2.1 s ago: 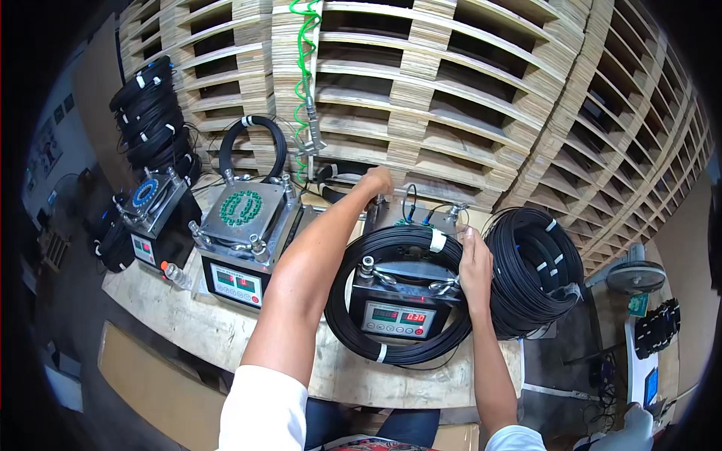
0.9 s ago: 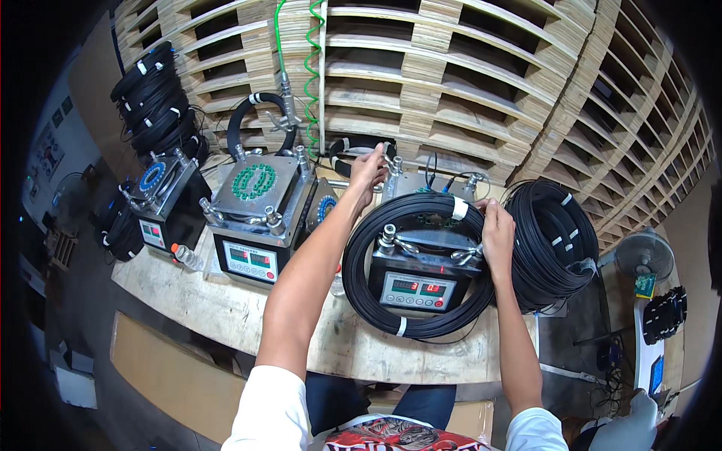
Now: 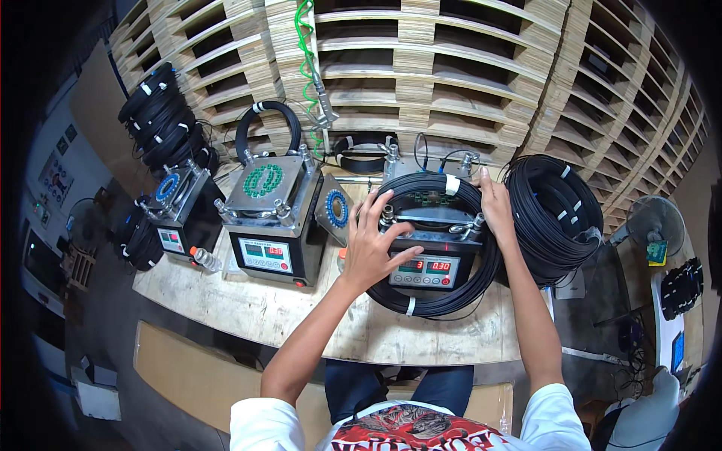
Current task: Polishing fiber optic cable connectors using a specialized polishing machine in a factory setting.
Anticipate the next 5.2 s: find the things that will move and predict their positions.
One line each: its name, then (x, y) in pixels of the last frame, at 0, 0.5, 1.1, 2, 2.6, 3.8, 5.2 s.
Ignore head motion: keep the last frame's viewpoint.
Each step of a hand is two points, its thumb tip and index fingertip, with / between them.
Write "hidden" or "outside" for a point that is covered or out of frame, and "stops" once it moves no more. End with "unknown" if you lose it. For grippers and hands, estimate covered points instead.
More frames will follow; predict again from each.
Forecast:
left hand: (418, 245)/(406, 230) (372, 223)/(368, 221) (374, 225)/(361, 235) (364, 219)/(349, 203) (372, 219)/(358, 201) stops
right hand: (485, 168)/(475, 183) (483, 170)/(470, 182) (486, 171)/(473, 182) (498, 211)/(490, 204) (478, 243)/(482, 238) (469, 254)/(481, 239) (497, 254)/(501, 244)

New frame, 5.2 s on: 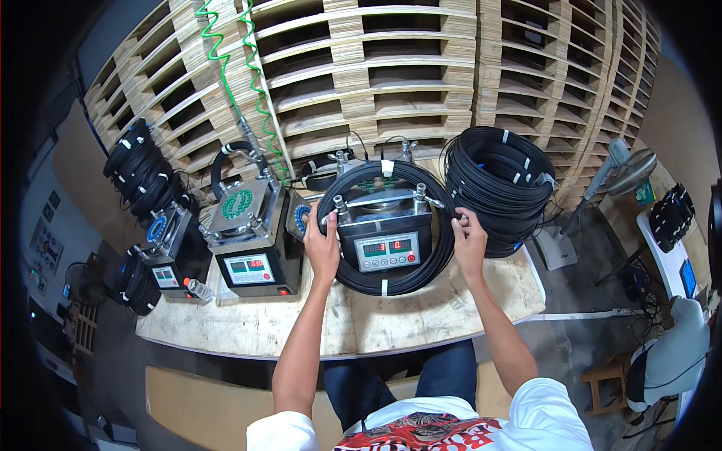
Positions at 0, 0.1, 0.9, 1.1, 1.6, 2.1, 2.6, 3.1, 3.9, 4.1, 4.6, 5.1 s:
left hand: (332, 213)/(320, 203) (332, 213)/(321, 203) (328, 223)/(317, 211) (330, 226)/(314, 212) (331, 227)/(324, 223) (322, 152)/(322, 166) (336, 161)/(334, 165) (334, 182)/(341, 184) (326, 188)/(336, 188) (333, 174)/(335, 176) (352, 162)/(335, 155) (352, 154)/(328, 151)
right hand: (455, 221)/(457, 212) (456, 219)/(458, 210) (458, 223)/(457, 210) (457, 220)/(461, 203) (434, 207)/(442, 207) (421, 141)/(421, 143) (416, 144)/(418, 154) (432, 162)/(423, 170) (423, 163)/(418, 163) (412, 151)/(411, 150) (406, 145)/(411, 150) (407, 145)/(415, 147)

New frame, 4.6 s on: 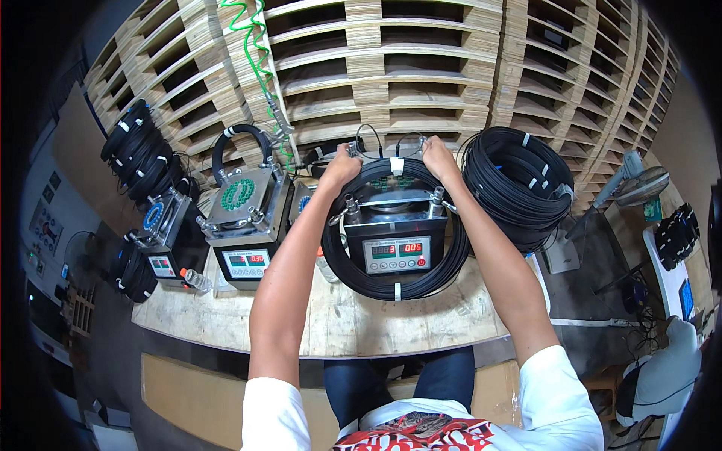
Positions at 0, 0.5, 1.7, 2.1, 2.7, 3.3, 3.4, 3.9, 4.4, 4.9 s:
left hand: (365, 154)/(347, 145) (366, 145)/(339, 140) (373, 156)/(343, 139) (369, 157)/(345, 136) (374, 148)/(346, 142) (375, 149)/(329, 132) (370, 144)/(328, 133) stops

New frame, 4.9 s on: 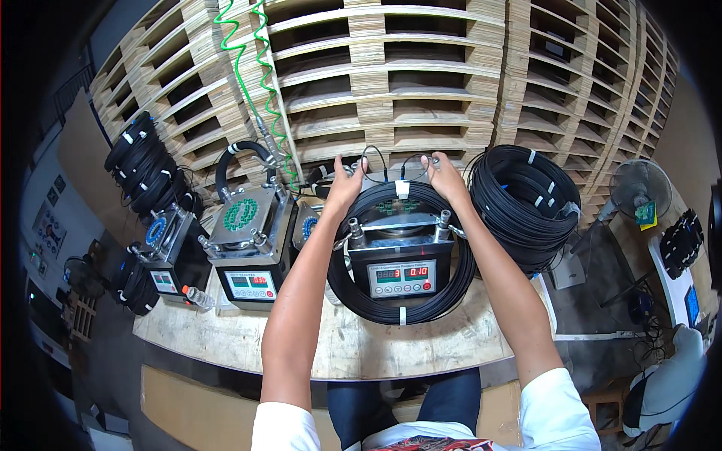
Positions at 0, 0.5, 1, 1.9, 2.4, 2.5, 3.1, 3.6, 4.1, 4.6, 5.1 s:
left hand: (368, 160)/(334, 152) (364, 161)/(330, 157) (355, 158)/(331, 161) (355, 156)/(332, 160) (351, 156)/(341, 161) (353, 156)/(339, 161) (350, 156)/(338, 162) (353, 154)/(333, 158) (356, 152)/(335, 158) (353, 156)/(335, 162) (359, 159)/(337, 158)

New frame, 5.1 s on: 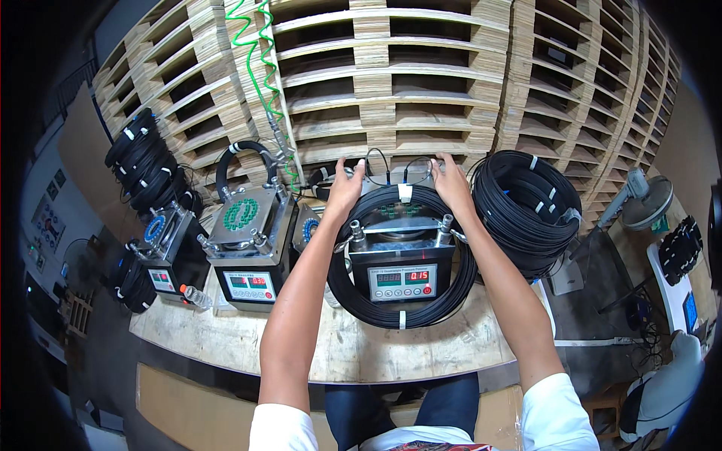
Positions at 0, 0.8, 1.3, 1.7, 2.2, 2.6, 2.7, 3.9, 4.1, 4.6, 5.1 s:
left hand: (361, 161)/(339, 160) (367, 167)/(338, 158) (367, 178)/(340, 153) (373, 173)/(339, 157) (371, 174)/(339, 154) (369, 181)/(333, 158) (380, 182)/(341, 156) (377, 172)/(340, 157) (379, 175)/(340, 156) (374, 169)/(337, 157) (371, 167)/(338, 153)

